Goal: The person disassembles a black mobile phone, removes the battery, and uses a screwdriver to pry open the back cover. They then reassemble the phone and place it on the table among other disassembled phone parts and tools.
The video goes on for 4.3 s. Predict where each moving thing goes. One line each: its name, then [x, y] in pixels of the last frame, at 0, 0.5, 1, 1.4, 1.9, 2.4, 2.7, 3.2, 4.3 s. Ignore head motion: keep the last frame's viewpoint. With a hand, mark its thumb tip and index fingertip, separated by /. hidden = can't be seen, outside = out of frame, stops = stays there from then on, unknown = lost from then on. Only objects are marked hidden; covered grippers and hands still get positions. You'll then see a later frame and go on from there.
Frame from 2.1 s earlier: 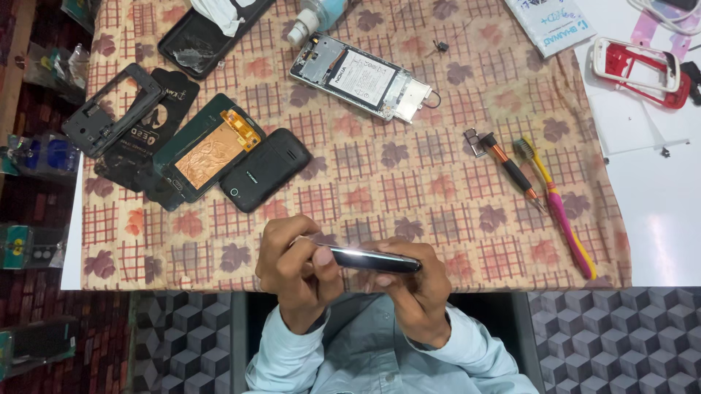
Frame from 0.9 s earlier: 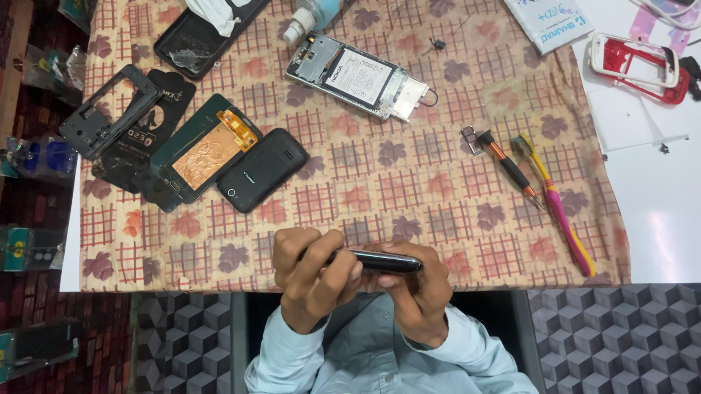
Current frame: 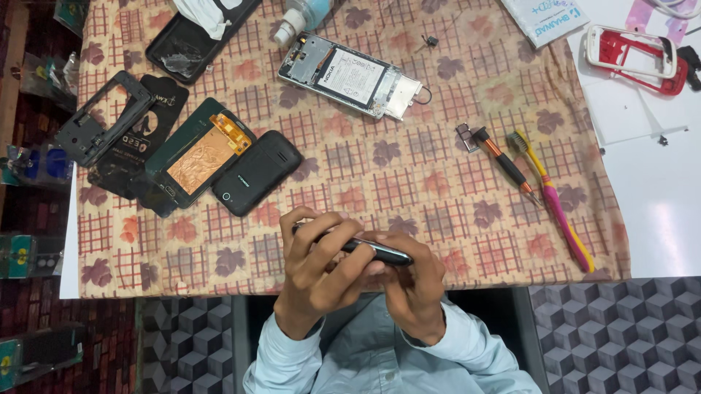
black keypad phone with chrome trim: [354, 244] [352, 243] [361, 267] [358, 254] [349, 256] [350, 299] [341, 275] stops
left hand: [388, 263]/[368, 246] [392, 282]/[376, 252] [392, 281]/[383, 268] [385, 279]/[389, 290] [404, 278]/[370, 274] [362, 337]/[309, 288] [319, 297]/[302, 249] [337, 300]/[314, 248] [364, 280]/[325, 258]
right hand: [381, 258]/[385, 237] [377, 260]/[384, 236] [373, 272]/[389, 252] [370, 265]/[387, 247] [359, 265]/[379, 246] [353, 310]/[370, 269] [381, 298]/[350, 248] [382, 289]/[337, 247] [370, 280]/[341, 248]

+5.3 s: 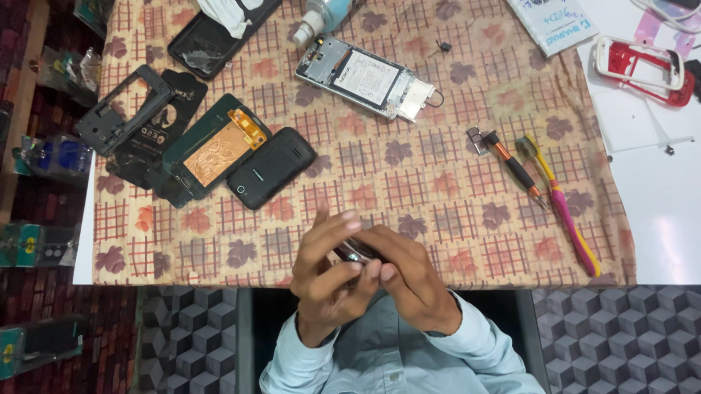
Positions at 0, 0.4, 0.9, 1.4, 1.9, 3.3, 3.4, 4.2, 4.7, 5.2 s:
black keypad phone with chrome trim: [354, 253] [350, 253] [352, 255] [344, 252] [345, 251] [370, 261] [376, 265] [382, 259] [384, 257] [383, 252]
left hand: [378, 263]/[350, 264] [371, 266]/[335, 257] [369, 260]/[337, 248] [371, 255]/[346, 275] [370, 258]/[325, 269] [382, 290]/[380, 266] [383, 290]/[380, 258] [390, 273]/[380, 235] [388, 259]/[387, 263] [398, 260]/[413, 273]
right hand: [383, 267]/[355, 234] [379, 267]/[349, 233] [379, 266]/[351, 234] [378, 260]/[351, 230] [375, 263]/[350, 233] [410, 260]/[361, 231] [419, 261]/[367, 229] [423, 267]/[388, 241] [429, 274]/[387, 243] [433, 263]/[390, 241]

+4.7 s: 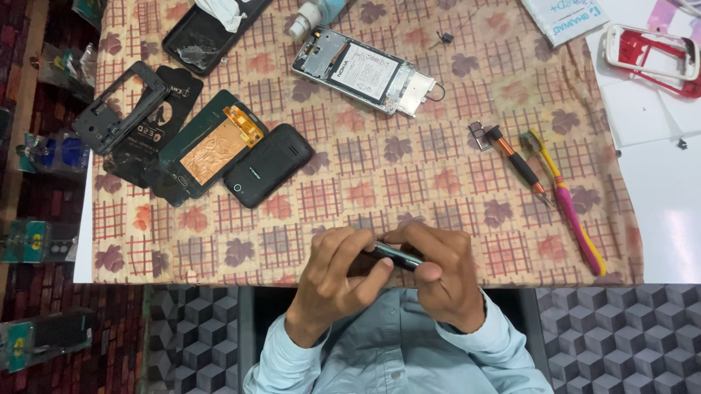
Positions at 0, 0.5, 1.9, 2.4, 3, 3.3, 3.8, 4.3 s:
black keypad phone with chrome trim: [383, 253] [382, 248] [362, 239] [358, 239] [369, 270] [344, 266] [350, 263] [339, 259]
left hand: [389, 255]/[387, 260] [399, 256]/[413, 270] [385, 250]/[406, 280] [373, 270]/[424, 298] [370, 292]/[339, 271] [374, 273]/[308, 270] [383, 274]/[322, 259] [371, 270]/[311, 257]
right hand: [428, 273]/[387, 239] [433, 261]/[391, 237] [392, 258]/[377, 228] [389, 264]/[382, 235] [384, 293]/[371, 252] [367, 281]/[360, 246] [356, 274]/[357, 240] [354, 273]/[351, 240]

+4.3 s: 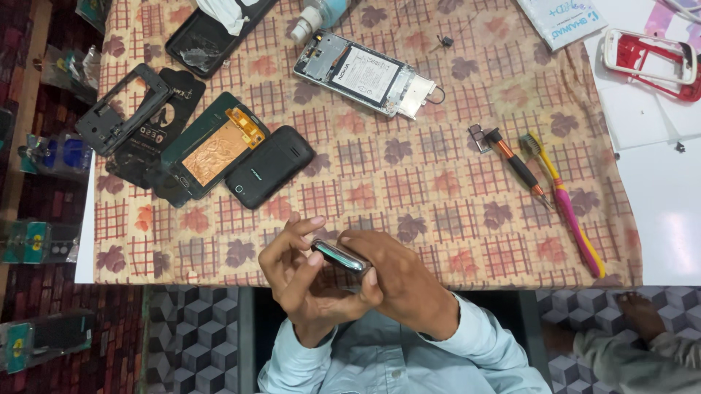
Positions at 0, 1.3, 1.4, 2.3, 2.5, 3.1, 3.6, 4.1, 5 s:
black keypad phone with chrome trim: [341, 258] [340, 248] [341, 245] [332, 256] [330, 254] [323, 255] [320, 249] [322, 237] [329, 241]
left hand: [372, 269]/[313, 255] [367, 258]/[339, 240] [371, 254]/[327, 238] [368, 254]/[314, 266] [367, 255]/[311, 271] [365, 256]/[303, 271] [356, 248]/[319, 257] [364, 249]/[357, 265] [362, 243]/[297, 238]
right hand: [354, 272]/[352, 240] [353, 261]/[349, 234] [350, 264]/[351, 231] [356, 262]/[345, 234] [355, 260]/[343, 235] [357, 256]/[341, 232] [354, 256]/[340, 230] [355, 255]/[346, 232] [363, 258]/[349, 225]

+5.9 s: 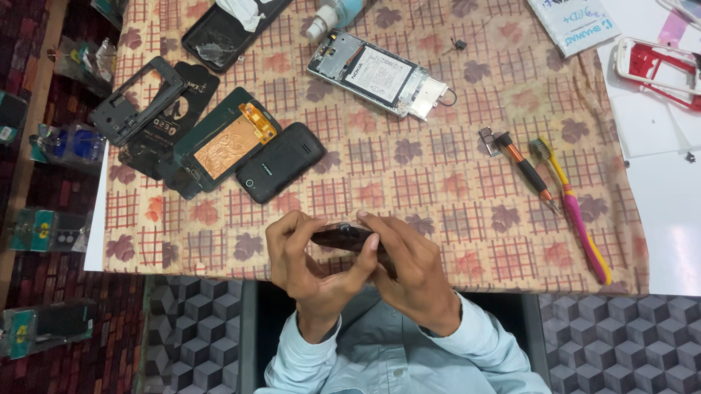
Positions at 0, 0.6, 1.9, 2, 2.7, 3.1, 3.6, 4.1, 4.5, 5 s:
black keypad phone with chrome trim: [343, 236] [340, 232] [384, 259] [388, 258] [383, 234] [375, 244] [374, 262] stops
left hand: [372, 234]/[320, 218] [365, 235]/[312, 218] [349, 236]/[348, 240] [353, 241]/[359, 240] [391, 256]/[367, 229] [389, 264]/[366, 241] [378, 266]/[354, 246] [392, 283]/[348, 231] [390, 285]/[343, 228] [392, 285]/[347, 237]
right hand: [372, 254]/[366, 211] [376, 250]/[365, 217] [394, 304]/[394, 221] [405, 300]/[394, 222] [403, 262]/[377, 209] [398, 272]/[366, 223] [368, 313]/[357, 229] [374, 310]/[360, 231] [384, 303]/[363, 232] [383, 298]/[363, 235]

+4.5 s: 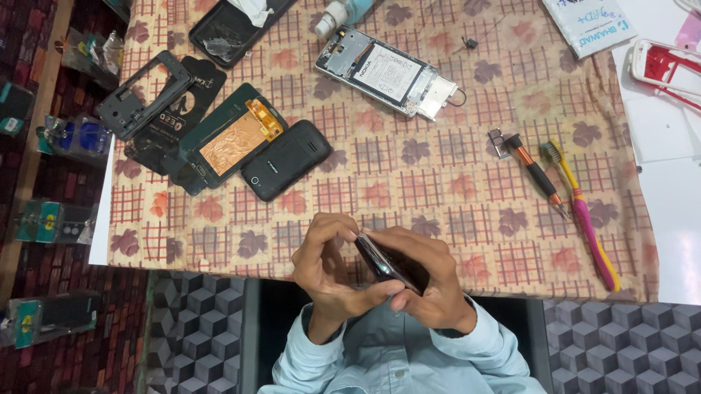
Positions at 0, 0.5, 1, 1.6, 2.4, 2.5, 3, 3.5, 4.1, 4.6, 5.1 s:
black keypad phone with chrome trim: [384, 264] [384, 264] [380, 266] [386, 277] [377, 250] [377, 251] [378, 260] [375, 264] [378, 263] [375, 262] [376, 277]
left hand: [397, 287]/[350, 228] [400, 287]/[355, 238] [397, 289]/[353, 230] [396, 302]/[357, 242] [377, 275]/[351, 217] [378, 277]/[353, 218] [386, 302]/[353, 230] [381, 307]/[353, 235] [388, 289]/[315, 251] [380, 279]/[321, 253] [356, 270]/[316, 258]
right hand: [392, 305]/[370, 233] [391, 300]/[371, 235] [398, 298]/[369, 242] [378, 328]/[381, 242] [397, 283]/[382, 228] [404, 270]/[383, 227] [416, 280]/[382, 232] [414, 285]/[381, 238] [416, 279]/[381, 239] [422, 289]/[380, 249] [437, 321]/[376, 262]

